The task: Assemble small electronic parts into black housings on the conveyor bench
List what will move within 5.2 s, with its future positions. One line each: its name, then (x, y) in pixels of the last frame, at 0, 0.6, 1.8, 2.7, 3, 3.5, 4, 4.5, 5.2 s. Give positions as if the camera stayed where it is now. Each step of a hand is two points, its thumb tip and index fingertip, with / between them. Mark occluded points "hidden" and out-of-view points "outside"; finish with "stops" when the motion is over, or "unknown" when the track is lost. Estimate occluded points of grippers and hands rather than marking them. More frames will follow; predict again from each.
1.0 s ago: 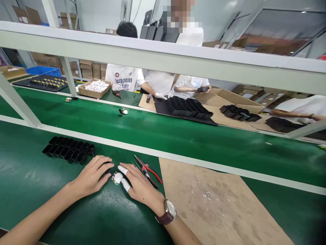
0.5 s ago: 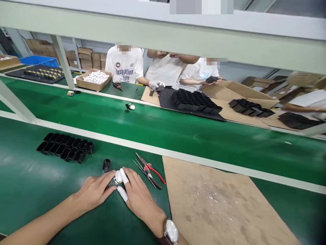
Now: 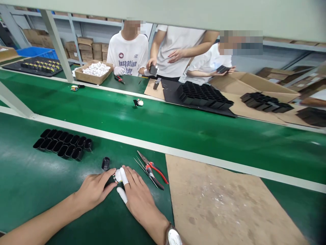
black plastic housing: (105, 163) (105, 163) (102, 165) (111, 177) (111, 176) (111, 178) (112, 178) (111, 178) (114, 177)
white-topped circuit module: (118, 176) (117, 178) (117, 178) (120, 185) (119, 183) (119, 180) (119, 180) (115, 177) (118, 177)
metal tweezers: (145, 171) (145, 171) (145, 171) (145, 171) (145, 171) (145, 171) (145, 171) (145, 171) (138, 165)
left hand: (114, 182)/(115, 171) (113, 182)/(114, 171) (104, 173)/(105, 156) (111, 182)/(114, 160) (110, 181)/(113, 160) (112, 183)/(115, 161) (115, 185)/(117, 163) (113, 185)/(116, 166) (111, 184)/(112, 185)
right hand: (122, 186)/(121, 170) (118, 188)/(118, 173) (122, 183)/(117, 166) (129, 191)/(125, 182) (127, 189)/(124, 177) (127, 187)/(122, 174) (126, 189)/(121, 181) (119, 190)/(114, 181) (142, 174)/(140, 169)

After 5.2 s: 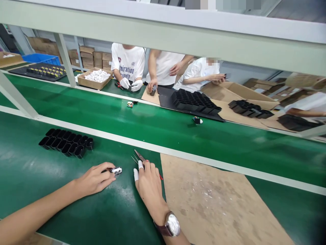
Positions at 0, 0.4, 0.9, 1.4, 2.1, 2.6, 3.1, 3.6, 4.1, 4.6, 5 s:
metal tweezers: (135, 161) (125, 164) (135, 168) (128, 166) (120, 170) (120, 171) (120, 171) (120, 171) (120, 172) (119, 175) (118, 177)
left hand: (111, 177)/(112, 178) (112, 178)/(116, 170) (111, 178)/(114, 180) (113, 182)/(118, 165) (116, 184)/(117, 168) (116, 185)/(117, 168) (117, 184)/(115, 168) (117, 187)/(116, 170) (117, 188)/(118, 169) stops
right hand: (139, 169)/(137, 165) (132, 173)/(125, 164) (125, 182)/(116, 178) (137, 171)/(132, 170) (128, 179)/(122, 175) (130, 180)/(124, 182) (130, 181)/(126, 185) (131, 182)/(125, 185) (132, 182)/(127, 188) (128, 184)/(125, 191) (127, 186)/(125, 193)

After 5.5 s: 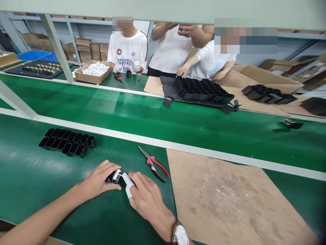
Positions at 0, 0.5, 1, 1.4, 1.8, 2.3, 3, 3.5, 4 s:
metal tweezers: (122, 176) (123, 175) (123, 176) (124, 176) (126, 175) (126, 171) (123, 172) (131, 164) (126, 170)
left hand: (121, 188)/(122, 169) (121, 188)/(122, 169) (121, 188)/(122, 169) (121, 187)/(123, 169) (120, 182)/(123, 166) (115, 179)/(117, 170) (114, 177)/(115, 162) (115, 178)/(119, 172) (116, 181)/(116, 170)
right hand: (134, 185)/(132, 193) (134, 186)/(132, 193) (134, 185)/(132, 193) (134, 185)/(133, 194) (136, 184)/(133, 191) (139, 179)/(129, 174) (137, 178)/(128, 173) (143, 173)/(135, 169) (126, 184)/(116, 176)

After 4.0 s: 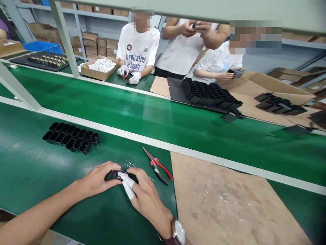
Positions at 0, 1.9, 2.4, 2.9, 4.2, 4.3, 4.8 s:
black plastic housing: (114, 176) (119, 178) (119, 179) (119, 179) (131, 184) (140, 183) (126, 118)
white-topped circuit module: (119, 175) (120, 176) (119, 176) (119, 176) (135, 181) (137, 177) (126, 116)
metal tweezers: (139, 170) (139, 170) (139, 170) (135, 173) (149, 162) (150, 161) (151, 166)
right hand: (130, 184)/(121, 175) (130, 186)/(123, 177) (130, 182)/(128, 168) (142, 174)/(135, 172) (149, 170)/(142, 166) (151, 169)/(144, 164) (142, 176)/(134, 171)

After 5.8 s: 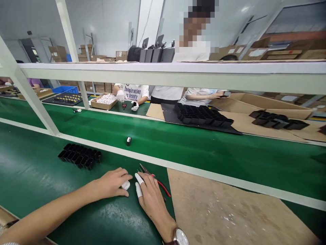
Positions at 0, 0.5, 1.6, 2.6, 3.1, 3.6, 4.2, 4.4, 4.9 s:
white-topped circuit module: (126, 185) (119, 185) (123, 170) (117, 173) (120, 173) (120, 174) (116, 175) stops
black plastic housing: (98, 156) (99, 155) (117, 175) (117, 181) (119, 182) (120, 185) (117, 185) (119, 184) (121, 187)
left hand: (126, 189)/(132, 176) (102, 163)/(102, 164) (123, 182)/(124, 180) (117, 186)/(121, 169) (118, 186)/(122, 170) (120, 191)/(123, 170) (117, 189)/(123, 179) (118, 188)/(121, 187) (119, 190)/(122, 182)
right hand: (143, 184)/(136, 176) (126, 189)/(124, 177) (131, 191)/(126, 178) (130, 189)/(127, 174) (130, 189)/(127, 174) (127, 191)/(124, 180) (128, 191)/(123, 184) (127, 190)/(122, 183) (146, 184)/(139, 174)

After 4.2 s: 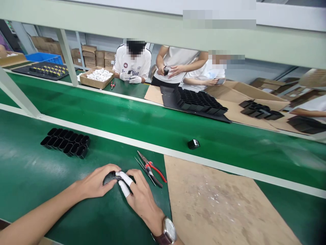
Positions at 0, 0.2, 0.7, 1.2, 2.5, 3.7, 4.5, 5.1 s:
metal tweezers: (145, 170) (145, 170) (137, 160) (125, 171) (126, 175) stops
left hand: (114, 180)/(121, 170) (115, 180)/(119, 179) (116, 181)/(119, 173) (114, 177)/(118, 163) (115, 177)/(120, 163) (114, 176)/(121, 168) (113, 177)/(121, 169) (113, 176)/(120, 166)
right hand: (126, 182)/(121, 175) (126, 181)/(120, 174) (144, 173)/(137, 163) (134, 178)/(128, 170) (136, 182)/(130, 184) (135, 182)/(130, 186) (136, 183)/(131, 189) (139, 184)/(133, 188)

